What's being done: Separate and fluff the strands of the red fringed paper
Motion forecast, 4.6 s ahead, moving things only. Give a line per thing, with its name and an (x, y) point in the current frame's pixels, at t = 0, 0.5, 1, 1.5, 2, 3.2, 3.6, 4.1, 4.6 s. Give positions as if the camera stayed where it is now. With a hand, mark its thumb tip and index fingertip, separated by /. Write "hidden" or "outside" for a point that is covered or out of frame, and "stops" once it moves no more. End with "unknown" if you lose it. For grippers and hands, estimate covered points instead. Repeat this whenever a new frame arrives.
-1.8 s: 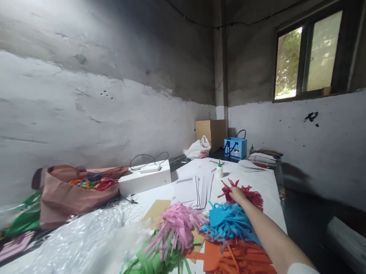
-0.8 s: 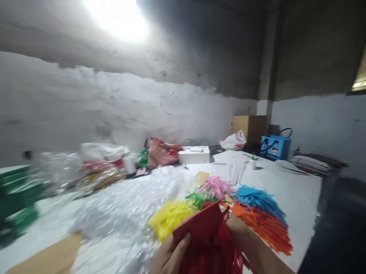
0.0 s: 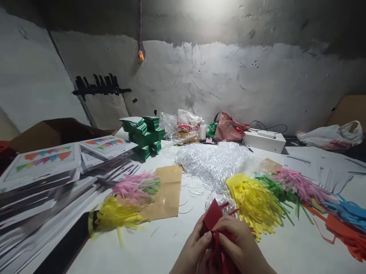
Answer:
thick red fringed paper bundle: (216, 234) (215, 224) (218, 223) (219, 223) (219, 224) (218, 226) (218, 227) (218, 230) (220, 234)
left hand: (208, 231)/(213, 214) (211, 231)/(218, 223) (214, 237)/(221, 223) (212, 239)/(219, 223) (212, 241)/(221, 228) (212, 240)/(222, 228) (212, 241)/(219, 227) stops
right hand: (216, 235)/(212, 239) (215, 236)/(213, 237) (216, 238)/(219, 238) (222, 230)/(220, 238) (221, 238)/(217, 242) (224, 240)/(224, 245) (225, 241)/(225, 244) (223, 237)/(218, 239) (225, 240)/(229, 249)

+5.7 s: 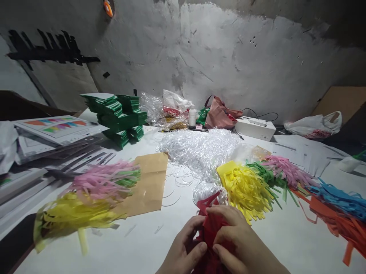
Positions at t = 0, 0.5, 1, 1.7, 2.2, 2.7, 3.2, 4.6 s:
thick red fringed paper bundle: (210, 232) (211, 228) (212, 230) (211, 225) stops
left hand: (204, 245)/(209, 222) (203, 246)/(208, 219) (205, 240)/(208, 220) (203, 241)/(208, 220) (203, 244)/(210, 221) (203, 245)/(210, 222) (202, 241)/(208, 221) (206, 236)/(212, 235)
right hand: (220, 251)/(213, 254) (221, 247)/(217, 253) (219, 242)/(219, 253) (217, 243)/(209, 243) (215, 240)/(210, 243) (216, 241)/(211, 245) (224, 232)/(215, 234) (216, 235)/(205, 222)

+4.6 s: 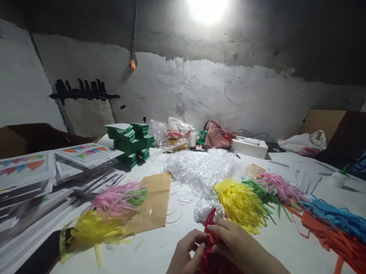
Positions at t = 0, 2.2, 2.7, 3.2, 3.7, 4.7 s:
thick red fringed paper bundle: (212, 245) hidden hidden (327, 193) stops
thin stack of red fringed paper: hidden hidden hidden (316, 252) (247, 264) (218, 266)

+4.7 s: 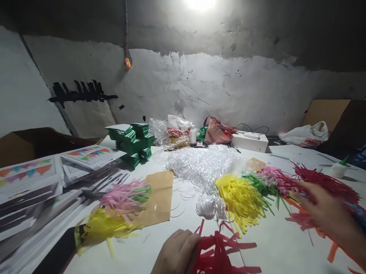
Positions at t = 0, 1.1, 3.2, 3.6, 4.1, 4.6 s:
thin stack of red fringed paper: (217, 255) (221, 210) (209, 253) (200, 240) (203, 225) (205, 215)
red fringed paper sheet: hidden hidden hidden (212, 234) (260, 184) (301, 206)
left hand: (196, 245)/(202, 244) (183, 215)/(190, 208) unknown
right hand: (278, 201)/(277, 189) (263, 212)/(242, 203) outside (218, 223)/(214, 228) (278, 169)/(277, 171) (312, 196)/(313, 195)

